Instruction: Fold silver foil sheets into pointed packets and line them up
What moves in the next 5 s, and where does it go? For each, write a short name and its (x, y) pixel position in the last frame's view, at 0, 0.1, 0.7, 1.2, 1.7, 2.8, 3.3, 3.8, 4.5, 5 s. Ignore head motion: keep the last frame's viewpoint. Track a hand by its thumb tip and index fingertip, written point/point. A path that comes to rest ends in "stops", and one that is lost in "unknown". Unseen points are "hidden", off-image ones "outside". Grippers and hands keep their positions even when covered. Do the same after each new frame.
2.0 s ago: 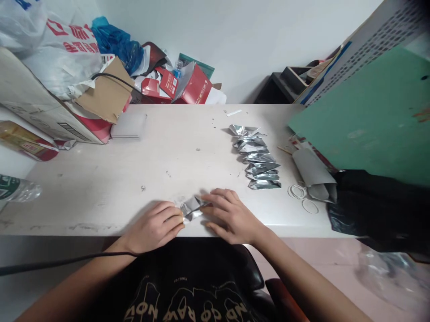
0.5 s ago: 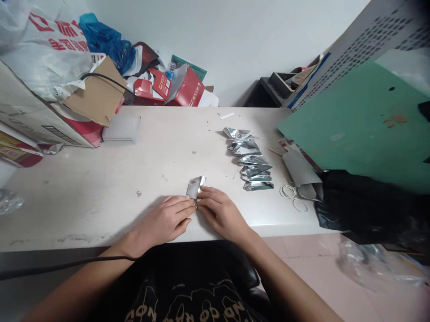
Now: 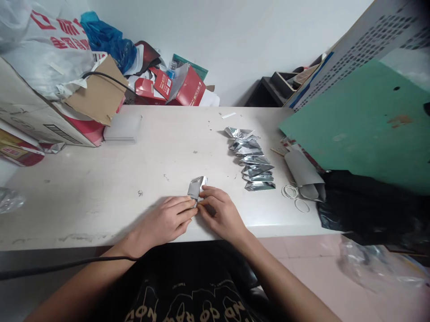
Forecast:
folded silver foil packet: (196, 190) (196, 190) (197, 189) (196, 189) (197, 196) (196, 214) (194, 196) (191, 186) (190, 185) (192, 190)
left hand: (189, 217)/(200, 212) (189, 217)/(200, 212) (189, 217)/(201, 211) (189, 215)/(202, 211) (188, 218)/(191, 217) (194, 230)/(195, 209) (202, 215)/(191, 198) (195, 206)/(191, 187) (187, 191)/(187, 190) (186, 197)/(189, 193)
right hand: (201, 206)/(198, 206) (201, 205)/(197, 206) (200, 206)/(198, 208) (205, 204)/(200, 206) (206, 216)/(196, 204) (201, 234)/(197, 230) (196, 209)/(196, 206) (197, 200)/(191, 198) (193, 200)/(189, 197) (195, 209)/(191, 201)

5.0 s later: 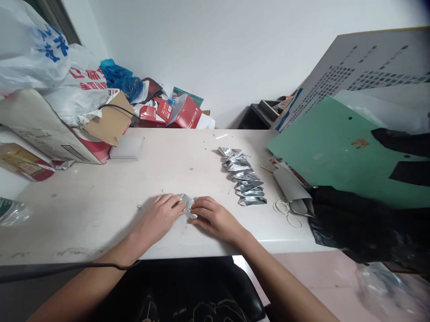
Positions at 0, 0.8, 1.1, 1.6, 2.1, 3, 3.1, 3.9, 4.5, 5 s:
folded silver foil packet: (188, 205) (189, 229) (191, 231) (192, 204) stops
left hand: (182, 211)/(185, 207) (187, 251)/(192, 233) (187, 251)/(191, 236) (187, 213)/(189, 214) (188, 216)/(193, 217) (188, 218)/(195, 216) (187, 217)/(195, 213) (190, 218)/(192, 220) stops
right hand: (191, 224)/(187, 216) (194, 255)/(189, 245) (198, 250)/(192, 248) (197, 218)/(193, 220) (196, 217)/(194, 220) (196, 219)/(193, 219) (197, 219)/(192, 219) (203, 221)/(194, 215) (206, 225)/(196, 222) (206, 230)/(195, 221)

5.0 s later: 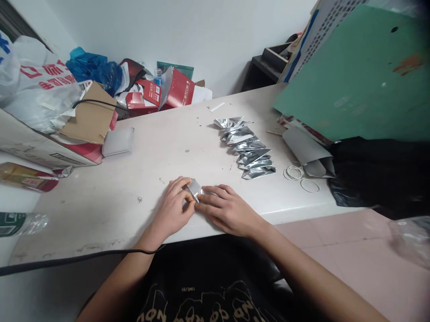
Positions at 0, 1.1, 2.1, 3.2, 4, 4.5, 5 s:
folded silver foil packet: (194, 190) (194, 190) (194, 190) (189, 218) (194, 223) (193, 215) (194, 214)
left hand: (191, 200)/(191, 205) (189, 200)/(190, 203) (187, 199)/(190, 199) (176, 225)/(180, 224) (179, 232)/(187, 231) (176, 223)/(180, 225) (179, 220)/(179, 225)
right hand: (208, 212)/(195, 206) (204, 215)/(193, 207) (209, 215)/(193, 205) (206, 236)/(202, 232) (216, 226)/(206, 225) (211, 216)/(210, 216) (210, 213)/(210, 216)

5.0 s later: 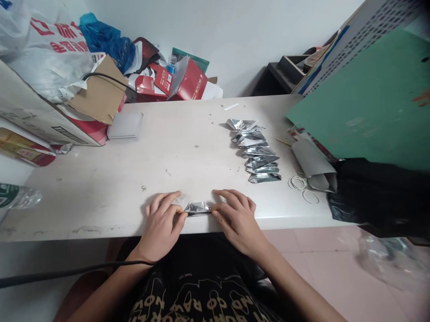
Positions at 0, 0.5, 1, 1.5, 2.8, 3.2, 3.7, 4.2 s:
folded silver foil packet: (198, 208) (197, 210) (197, 210) (198, 206) (197, 210) (199, 228) (197, 194) (198, 195)
left hand: (182, 213)/(181, 218) (184, 209)/(178, 220) (184, 215)/(193, 212) (189, 225)/(199, 208) (181, 230)/(189, 217) (188, 234)/(196, 230) (182, 195)/(185, 185) (182, 198)/(189, 198)
right hand: (215, 210)/(213, 212) (211, 209)/(216, 215) (215, 213)/(202, 208) (213, 229)/(199, 211) (219, 226)/(207, 216) (218, 233)/(205, 234) (211, 199)/(210, 193) (216, 198)/(210, 200)

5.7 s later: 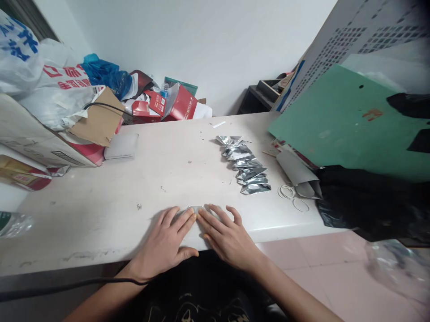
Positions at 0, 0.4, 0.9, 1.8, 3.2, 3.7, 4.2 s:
folded silver foil packet: (196, 211) (195, 212) (195, 212) (207, 207) (252, 186) stops
white-backed silver foil sheet: hidden hidden hidden hidden (115, 146) (130, 149) (145, 153)
left hand: (200, 255)/(198, 215) (193, 246)/(197, 216) (190, 237)/(193, 218) (183, 230)/(189, 219) (149, 179)/(154, 170) (131, 155)/(131, 147) (141, 145)/(143, 144)
right hand: (204, 233)/(193, 217) (207, 231)/(196, 219) (209, 231)/(200, 222) (207, 231)/(207, 209) (245, 205)/(243, 201) unknown

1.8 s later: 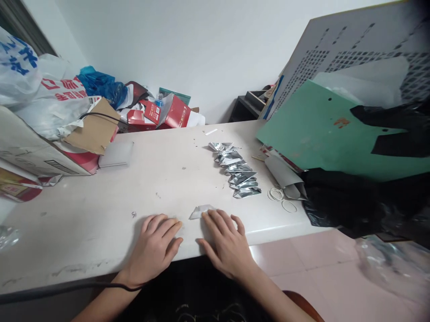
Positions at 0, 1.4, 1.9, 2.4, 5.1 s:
folded silver foil packet: (201, 212) (243, 190) stops
white-backed silver foil sheet: hidden (111, 154) (126, 157) (140, 160) (173, 165)
left hand: (178, 236)/(184, 225) (144, 186)/(149, 177) (127, 163)/(126, 155) (136, 153)/(139, 152) (129, 142)/(142, 157)
right hand: (203, 237)/(201, 215) (238, 209)/(236, 205) unknown

